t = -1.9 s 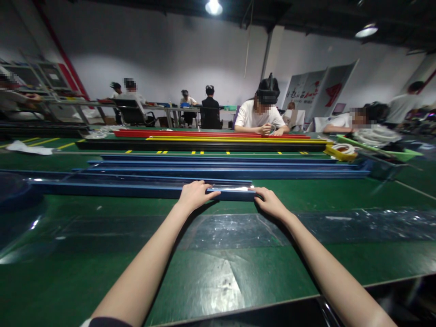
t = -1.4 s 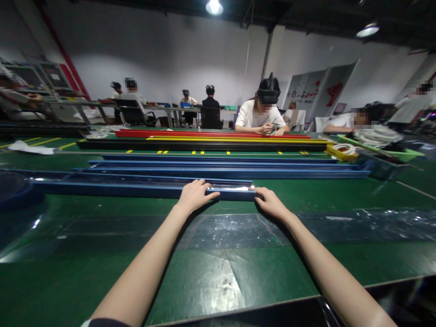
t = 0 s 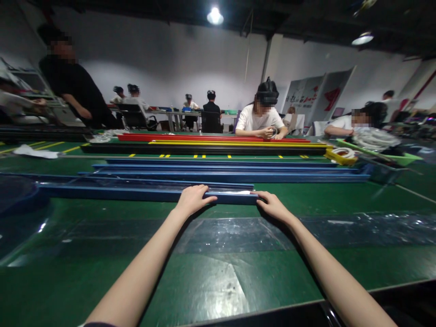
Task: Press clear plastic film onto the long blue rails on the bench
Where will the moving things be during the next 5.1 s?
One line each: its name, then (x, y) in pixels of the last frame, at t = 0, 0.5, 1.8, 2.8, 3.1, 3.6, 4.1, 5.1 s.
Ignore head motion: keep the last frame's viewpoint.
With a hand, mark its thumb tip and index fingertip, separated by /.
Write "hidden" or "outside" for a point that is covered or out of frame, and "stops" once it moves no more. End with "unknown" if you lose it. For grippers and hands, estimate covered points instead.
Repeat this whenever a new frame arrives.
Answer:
right hand: (258, 201)/(250, 195) (242, 194)/(236, 192) (225, 199)/(223, 197) stops

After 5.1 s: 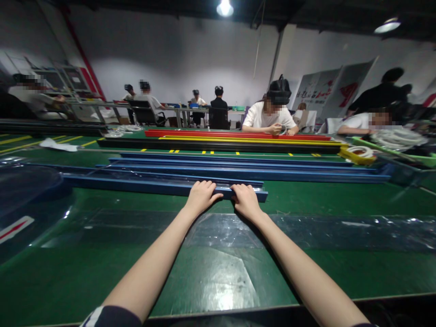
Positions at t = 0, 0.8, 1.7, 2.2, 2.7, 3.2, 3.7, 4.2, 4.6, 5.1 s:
left hand: (223, 195)/(214, 191) (223, 195)/(214, 192) (223, 195)/(214, 192) (223, 195)/(215, 191) (223, 195)/(213, 192) (223, 195)/(214, 191) (222, 195)/(217, 190) (222, 195)/(225, 189) (222, 194)/(223, 191) (221, 194)/(215, 193)

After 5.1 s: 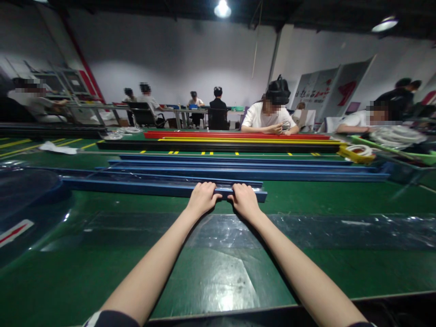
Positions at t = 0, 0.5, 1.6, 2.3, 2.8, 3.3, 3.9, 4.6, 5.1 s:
long blue rail with clear film: (159, 188) (158, 187) (168, 188) stops
right hand: (230, 196)/(233, 193) (232, 194)/(233, 194) (252, 194)/(254, 194) stops

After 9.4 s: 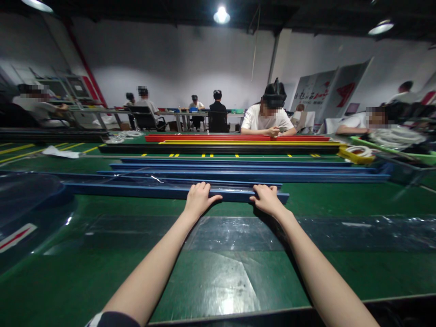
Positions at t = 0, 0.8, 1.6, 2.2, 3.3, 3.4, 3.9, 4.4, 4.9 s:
long blue rail with clear film: (170, 192) (170, 191) (170, 192) (173, 191) (188, 193) stops
right hand: (252, 197)/(254, 195) (253, 197)/(254, 195) (253, 197)/(254, 195) (228, 197)/(224, 190) (260, 180)/(260, 195) (263, 180)/(263, 195) (261, 184)/(261, 194) (237, 195)/(241, 195) (239, 196)/(241, 195)

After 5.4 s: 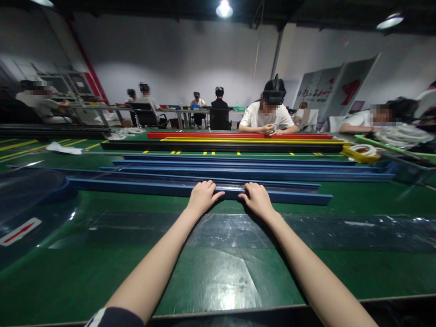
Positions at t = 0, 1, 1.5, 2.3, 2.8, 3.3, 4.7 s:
long blue rail with clear film: (193, 189) (193, 189) (193, 189) (193, 189) (194, 190) (193, 190) (209, 190)
right hand: (240, 194)/(244, 193) (240, 195)/(246, 194) (240, 195)/(246, 194) (240, 196)/(244, 193) (228, 197)/(227, 189) (224, 196)/(229, 191) (245, 195)/(245, 191)

